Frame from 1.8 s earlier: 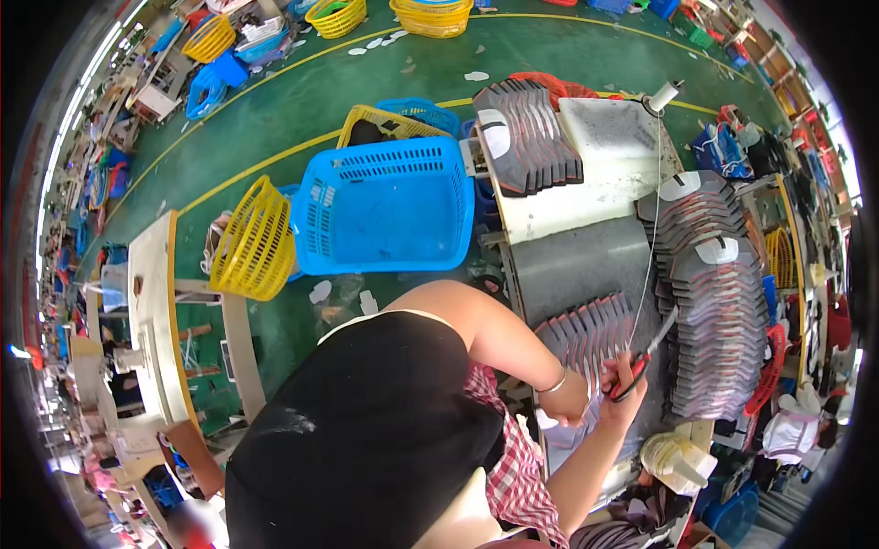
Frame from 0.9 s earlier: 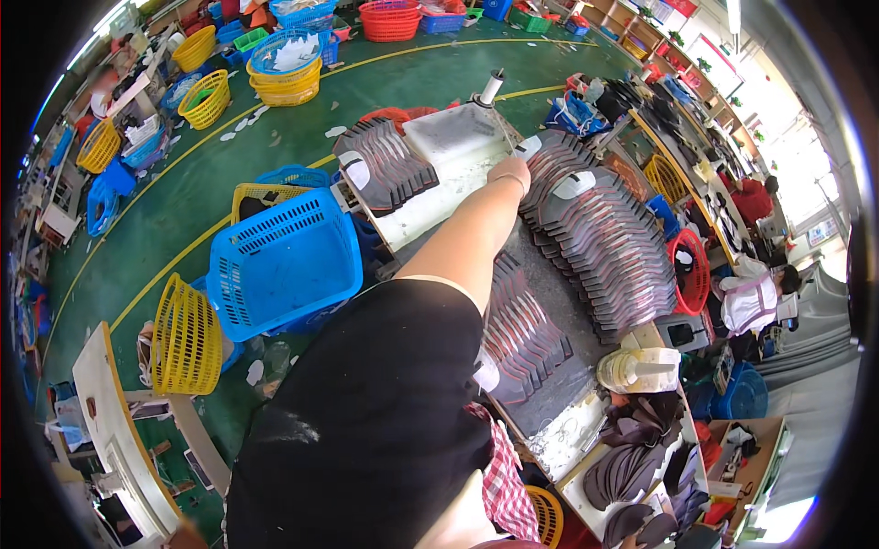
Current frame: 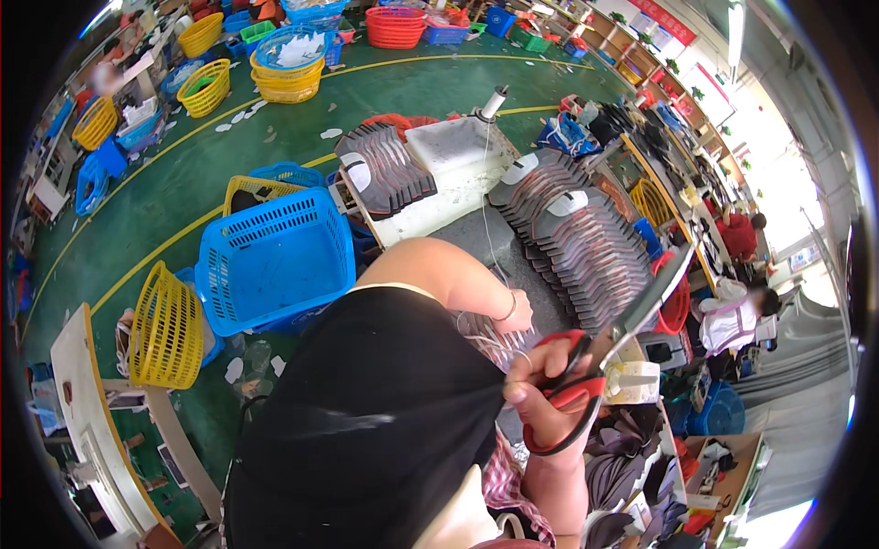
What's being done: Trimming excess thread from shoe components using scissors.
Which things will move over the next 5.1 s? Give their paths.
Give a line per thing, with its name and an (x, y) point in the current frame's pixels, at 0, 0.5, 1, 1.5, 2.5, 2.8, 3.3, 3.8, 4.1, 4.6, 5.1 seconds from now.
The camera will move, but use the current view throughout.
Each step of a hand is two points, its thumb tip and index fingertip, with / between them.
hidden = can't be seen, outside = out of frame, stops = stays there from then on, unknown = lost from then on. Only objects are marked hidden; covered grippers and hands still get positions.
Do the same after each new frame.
red and black handled scissors: (593, 357) (580, 374) (546, 415) (515, 326) (536, 364) (539, 348) (578, 357) (563, 367) (517, 408) (553, 381) (541, 346)
white thread: (505, 346) (465, 344) (295, 319) (408, 360) (476, 310) (410, 241) (361, 237) (427, 391) (425, 395) (510, 379) (492, 309)
left hand: (500, 325)/(505, 322) (509, 326)/(514, 322) (252, 404)/(251, 397) (255, 415)/(251, 406) (463, 151)/(465, 130) (471, 122)/(461, 125) (267, 275)/(267, 282) (187, 441)/(181, 429) (198, 398)/(184, 379) (490, 365)/(487, 364) (461, 268)/(457, 270)
right hand: (497, 394)/(542, 376) (499, 409)/(532, 386) (529, 403)/(538, 405) (490, 336)/(496, 338) (514, 350)/(518, 359) (513, 344)/(518, 352) (561, 348)/(562, 357) (534, 365)/(539, 372) (501, 401)/(507, 402) (531, 393)/(538, 395) (520, 347)/(525, 353)

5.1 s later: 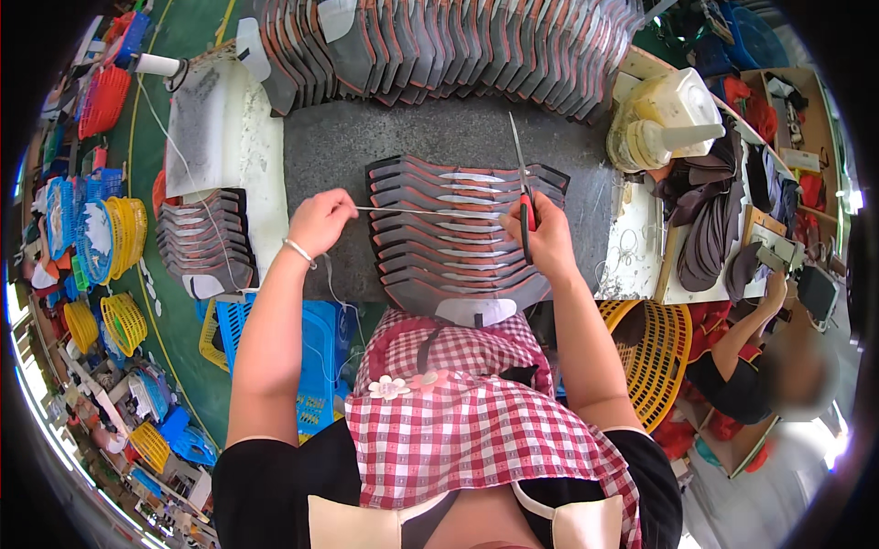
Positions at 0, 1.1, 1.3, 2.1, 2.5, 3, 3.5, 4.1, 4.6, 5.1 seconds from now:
red and black handled scissors: (525, 189) (519, 150) (514, 151) (483, 178) (467, 172) (465, 175) (507, 154) (530, 152) (513, 160) (481, 183)
white thread: (426, 211) (459, 177) (456, 180) (421, 172) (406, 166) (409, 167) (470, 191) (477, 184) (449, 184) (416, 177)
left hand: (348, 212)/(350, 213) (415, 178)/(409, 179) (416, 180)/(407, 182) (407, 172)/(387, 168) (398, 169)/(392, 168) (396, 167)/(393, 166) (457, 193)/(455, 195) (454, 190)/(451, 191) (409, 180)/(396, 183) (405, 177)/(385, 172)
right hand: (501, 221)/(514, 216) (516, 171)/(526, 158) (513, 176)/(524, 158) (493, 195)/(504, 170) (480, 190)/(492, 168) (480, 195)/(493, 176) (486, 189)/(499, 180) (500, 185)/(515, 179) (517, 183)/(522, 164) (489, 197)/(501, 171)

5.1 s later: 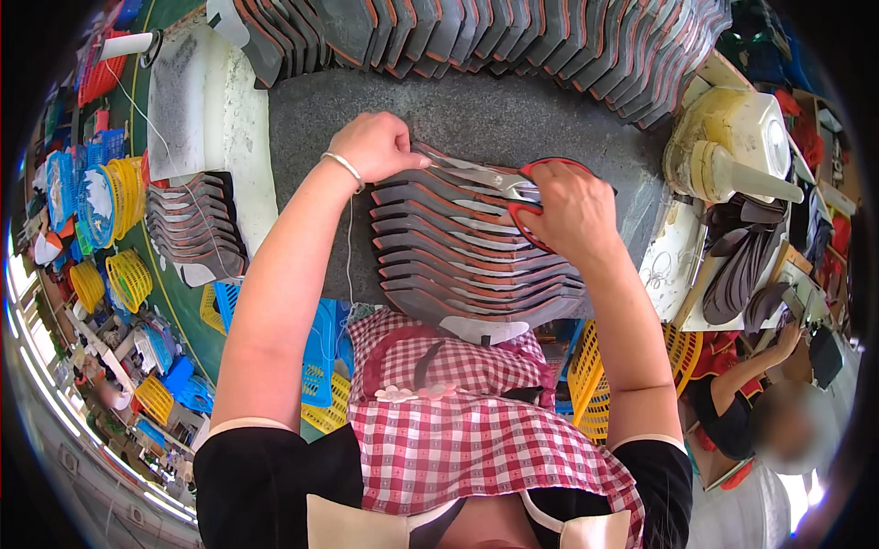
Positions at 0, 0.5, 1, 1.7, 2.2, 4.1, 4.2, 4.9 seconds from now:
red and black handled scissors: (511, 185) (498, 172) (576, 179) (503, 194) (510, 172) (491, 195) (494, 190) (568, 209)
white thread: (431, 165) (414, 146) (475, 203) (420, 174) (453, 193) (405, 178) (409, 180) (477, 236)
left hand: (417, 164)/(394, 156) (401, 149)/(398, 148) (416, 204)/(409, 205) (401, 175)/(388, 171) (446, 197)/(445, 195) (397, 185)/(395, 183) (402, 188)/(400, 186) (416, 241)/(411, 240)
right hand: (518, 205)/(537, 174) (498, 207)/(529, 182) (563, 205)/(573, 190) (512, 217)/(533, 186) (489, 209)/(509, 207) (498, 226)/(522, 204) (497, 223)/(522, 204) (558, 229)/(572, 219)

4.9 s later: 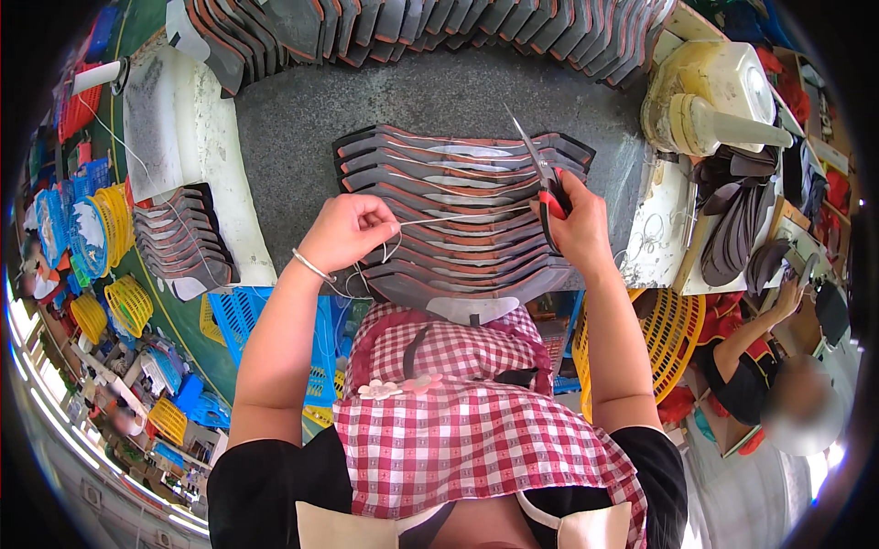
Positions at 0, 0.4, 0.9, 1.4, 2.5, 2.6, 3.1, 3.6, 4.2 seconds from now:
red and black handled scissors: (545, 178) (525, 175) (462, 196) (455, 171) (410, 240) (396, 254) (297, 345) (428, 279) (507, 228)
white thread: (453, 217) (416, 196) (387, 190) (416, 224) (326, 320) (309, 335) (315, 396) (351, 357) (377, 298)
left hand: (393, 229)/(387, 229) (396, 196)/(381, 198) (377, 193)/(374, 192) (415, 235)/(411, 229) (305, 393)/(310, 387) (297, 400)/(306, 391) (302, 407)/(306, 404) (300, 379)/(304, 376) (315, 284)/(300, 266)
right hand: (536, 200)/(550, 188) (534, 200)/(548, 177) (479, 215)/(489, 187) (423, 231)/(443, 206) (418, 276)/(423, 254) (401, 290)/(404, 271) (328, 388)/(323, 367) (422, 335)/(426, 315) (498, 259)/(507, 237)

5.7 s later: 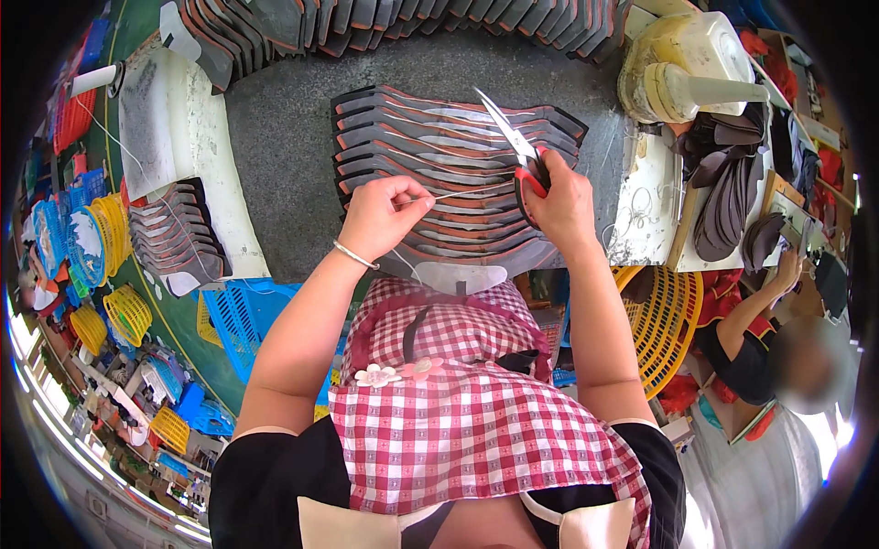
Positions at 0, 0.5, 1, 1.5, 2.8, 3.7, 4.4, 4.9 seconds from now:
red and black handled scissors: (525, 155) (520, 162) (455, 181) (467, 173) (433, 210) (510, 211) (429, 228) (507, 240)
white thread: (464, 192) (400, 181) (371, 178) (428, 216) (358, 210) (412, 243) (361, 225) (463, 272)
left hand: (426, 206)/(421, 202) (386, 182)/(371, 183) (371, 188)/(359, 186) (417, 221)/(416, 220) (359, 215)/(353, 213) (378, 250)/(366, 252) (356, 232)/(350, 229) (446, 279)/(444, 280)
right hand: (524, 182)/(540, 166) (525, 186)/(538, 160) (472, 206)/(482, 169) (453, 213)/(470, 190) (466, 215)/(471, 203) (521, 235)/(528, 211) (458, 233)/(463, 220) (482, 265)/(495, 252)

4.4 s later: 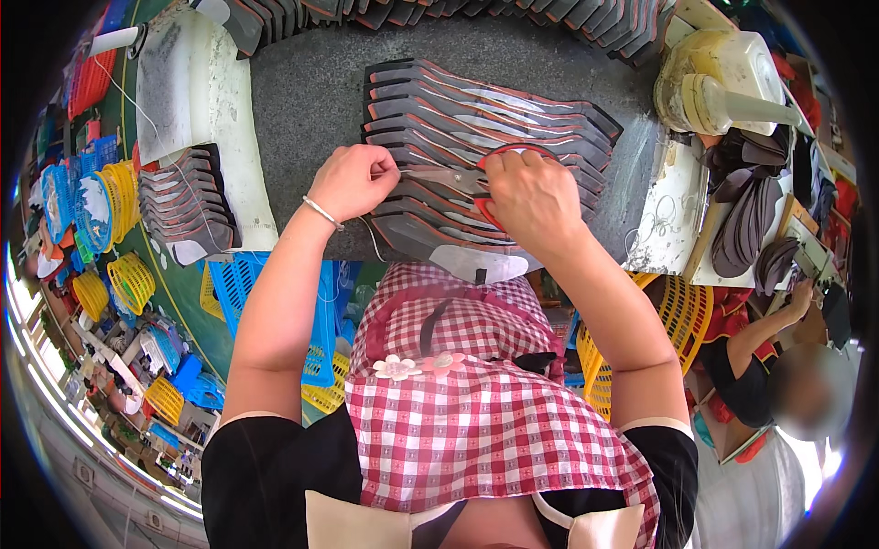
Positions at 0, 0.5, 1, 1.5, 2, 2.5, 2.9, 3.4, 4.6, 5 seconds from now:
red and black handled scissors: (467, 180) (543, 204) (539, 197) (471, 199) (498, 189) (542, 210) (528, 208) (468, 213) (534, 218) (505, 226)
white thread: (397, 172) (495, 229) (444, 209) (386, 185) (466, 217) (471, 238) (431, 215) (392, 199) (447, 232) (409, 212)
left hand: (391, 176)/(385, 174) (478, 233)/(475, 235) (412, 204)/(399, 204) (388, 191)/(377, 190) (453, 223)/(452, 222) (422, 243)/(414, 243) (417, 213)/(395, 213) (389, 206)/(379, 204) (410, 229)/(398, 228) (406, 211)/(380, 211)
right hand: (496, 190)/(502, 177) (515, 226)/(529, 215) (544, 219)/(555, 199) (499, 208)/(503, 190) (483, 226)/(498, 211) (541, 230)/(550, 209) (543, 229)/(550, 205) (496, 215)/(500, 201) (542, 241)/(554, 226) (520, 244)/(532, 219)

